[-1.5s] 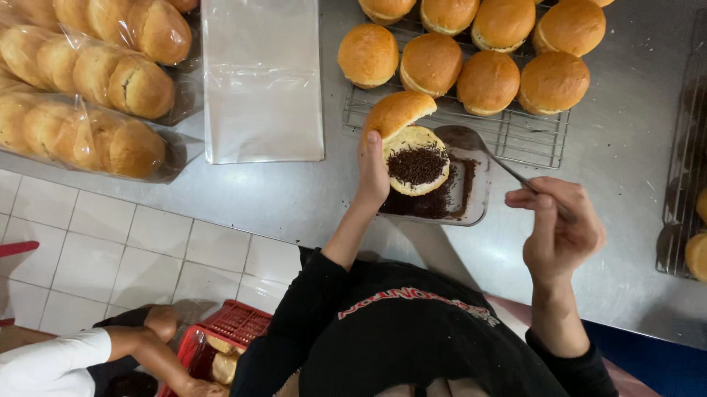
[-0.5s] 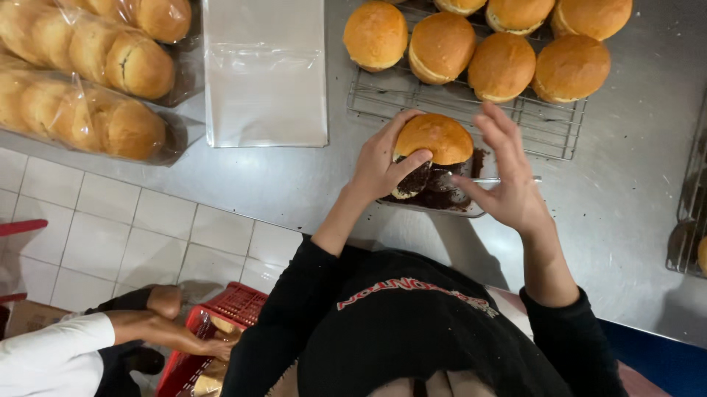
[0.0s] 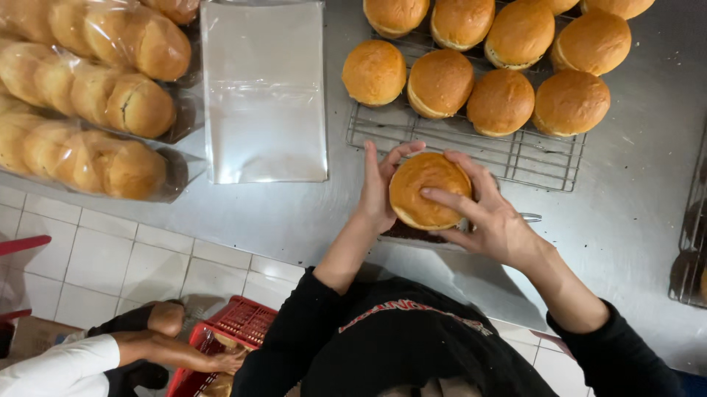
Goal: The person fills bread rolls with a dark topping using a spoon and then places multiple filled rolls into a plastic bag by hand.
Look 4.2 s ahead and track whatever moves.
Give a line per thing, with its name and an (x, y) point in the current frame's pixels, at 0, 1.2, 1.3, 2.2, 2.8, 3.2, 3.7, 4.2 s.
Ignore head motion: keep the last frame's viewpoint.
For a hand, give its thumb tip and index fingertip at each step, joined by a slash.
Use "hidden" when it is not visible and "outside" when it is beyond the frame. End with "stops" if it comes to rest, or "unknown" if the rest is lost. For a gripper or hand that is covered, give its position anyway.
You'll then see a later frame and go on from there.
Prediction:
metal spoon: (524, 217) (524, 217) (524, 217) (470, 225) (490, 216) (485, 212) (491, 211) (480, 220)
round sliced bread roll: hidden hidden outside (409, 163) (393, 154) (411, 156) (420, 176) (428, 183)
left hand: (365, 149)/(420, 148) (418, 173)/(409, 129) (418, 175)/(373, 110) (384, 182)/(378, 144) (348, 167)/(372, 147) (365, 167)/(388, 144) (390, 176)/(414, 161) (426, 189)/(431, 160)

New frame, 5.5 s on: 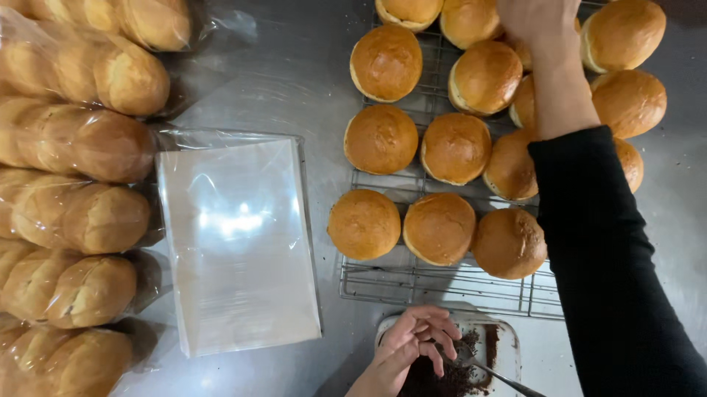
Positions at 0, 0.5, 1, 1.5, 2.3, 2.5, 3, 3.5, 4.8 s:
metal spoon: (497, 375) (497, 375) (483, 367) (500, 396) outside outside (514, 387) (508, 374) (508, 374)
round sliced bread roll: (473, 17) (393, 275) (379, 282) (405, 279) (385, 262) (409, 260) (431, 280) (432, 290) (471, 4)
left hand: (417, 343)/(447, 323) outside/(360, 308) (368, 395)/(378, 336) outside/(389, 347) (341, 377)/(365, 337) (376, 375)/(395, 331) (411, 396)/(447, 356) outside/(456, 375) (431, 345)/(457, 327)

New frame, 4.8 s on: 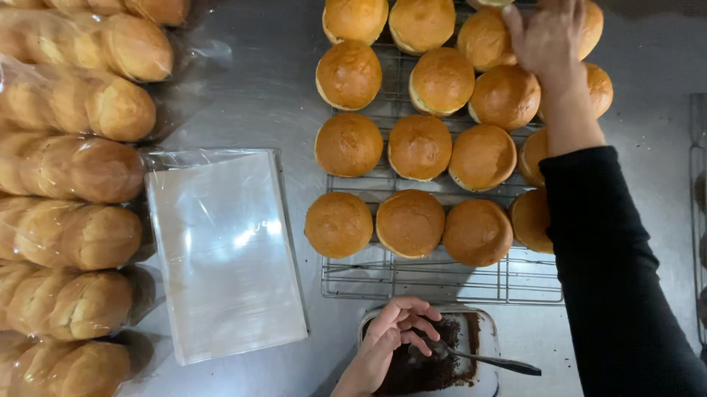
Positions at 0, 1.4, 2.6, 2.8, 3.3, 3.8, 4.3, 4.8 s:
metal spoon: (484, 360) (443, 366) outside outside (504, 364) (512, 384) stops
round sliced bread roll: (488, 40) (388, 261) (390, 275) (396, 277) (414, 306) (398, 330) (514, 85) (470, 34)
round sliced bread roll: (581, 28) (581, 28) (581, 28) (581, 28) (581, 28) (581, 28) (581, 28) (562, 35)
left hand: (397, 329)/(427, 315) (367, 366)/(351, 314) (353, 360)/(367, 312) (352, 345)/(387, 311) outside/(409, 343) (357, 335)/(393, 307) (430, 332)/(449, 316) (399, 342)/(412, 336)
right hand: outside/(524, 28) (469, 388)/(458, 378) outside outside (548, 384)/(551, 367) outside (552, 125)/(572, 57) (580, 6)/outside

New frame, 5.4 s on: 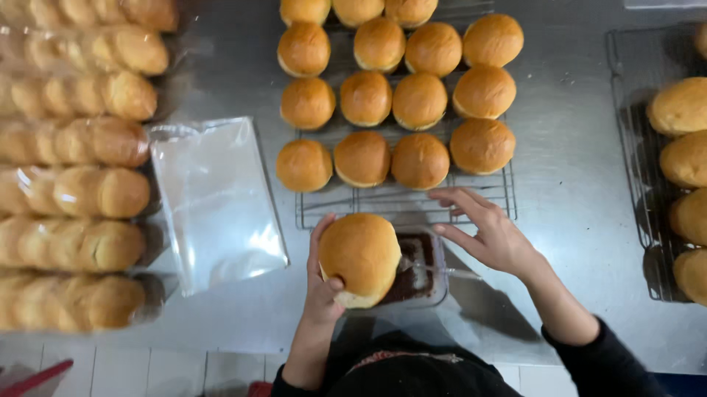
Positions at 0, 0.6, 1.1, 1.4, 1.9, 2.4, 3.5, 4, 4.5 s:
metal spoon: (437, 270) (412, 260) (400, 296) (417, 269) (419, 251) (427, 239) (414, 282) stops
round sliced bread roll: (359, 259) (330, 225) (344, 250) (328, 252) (336, 240) (357, 249) (460, 148) outside outside
left hand: (339, 293)/(328, 218) (302, 245)/(312, 221) (327, 263)/(321, 222) (306, 265)/(300, 229) (299, 249)/(316, 218) (321, 248)/(338, 217) (358, 233)/(389, 212) unknown
right hand: (437, 232)/(429, 201) (438, 273)/(440, 260) (420, 312)/(411, 306) (436, 278)/(429, 274) (439, 281)/(429, 276) (453, 271)/(443, 265) (465, 174)/(455, 124) outside outside

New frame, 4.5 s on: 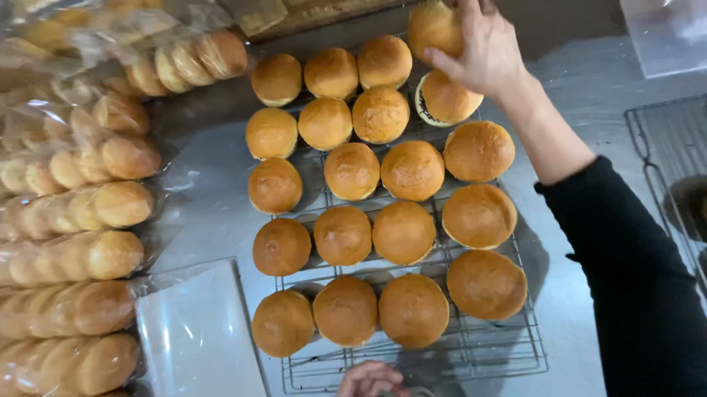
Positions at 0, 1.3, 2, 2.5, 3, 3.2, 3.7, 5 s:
round sliced bread roll: (437, 32) outside outside outside outside outside outside outside
left hand: outside/(381, 369) outside outside outside outside outside outside outside
right hand: (425, 60)/(449, 13) outside outside outside outside outside outside outside

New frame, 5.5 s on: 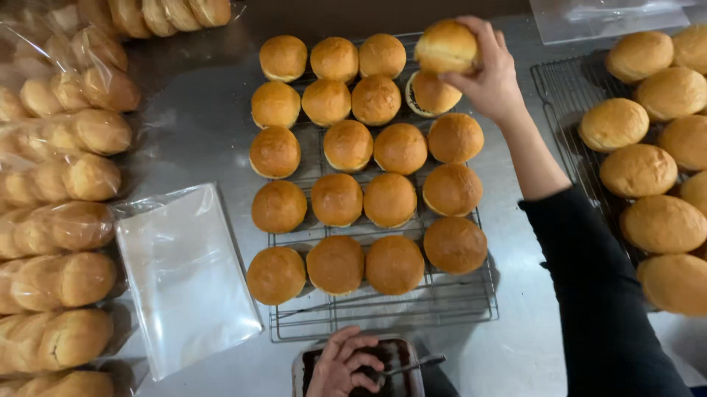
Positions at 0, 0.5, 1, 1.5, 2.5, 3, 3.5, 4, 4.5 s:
metal spoon: (407, 368) (407, 368) (407, 368) (382, 372) (363, 384) (353, 391) (395, 387) (373, 387) (393, 387)
round sliced bread roll: (447, 49) (435, 36) hidden hidden hidden hidden hidden hidden hidden
round sliced bread roll: (382, 56) (377, 54) (321, 323) (306, 328) (312, 339) (301, 343) (291, 353) (324, 351) (331, 388)
left hand: (326, 361)/(358, 334) (342, 357)/(348, 332) (287, 349)/(282, 297) (300, 362)/(278, 305) (303, 373)/(280, 316) (279, 381)/(267, 322) (257, 390)/(266, 339) (279, 371)/(301, 329) outside/(319, 358)
right hand: (443, 87)/(458, 35) (370, 32)/(391, 35) (355, 284)/(327, 237) (398, 374)/(404, 367) (385, 342)/(383, 337) (375, 393)/(364, 390) outside/(416, 390) outside/(389, 391) (413, 396)/(401, 385)

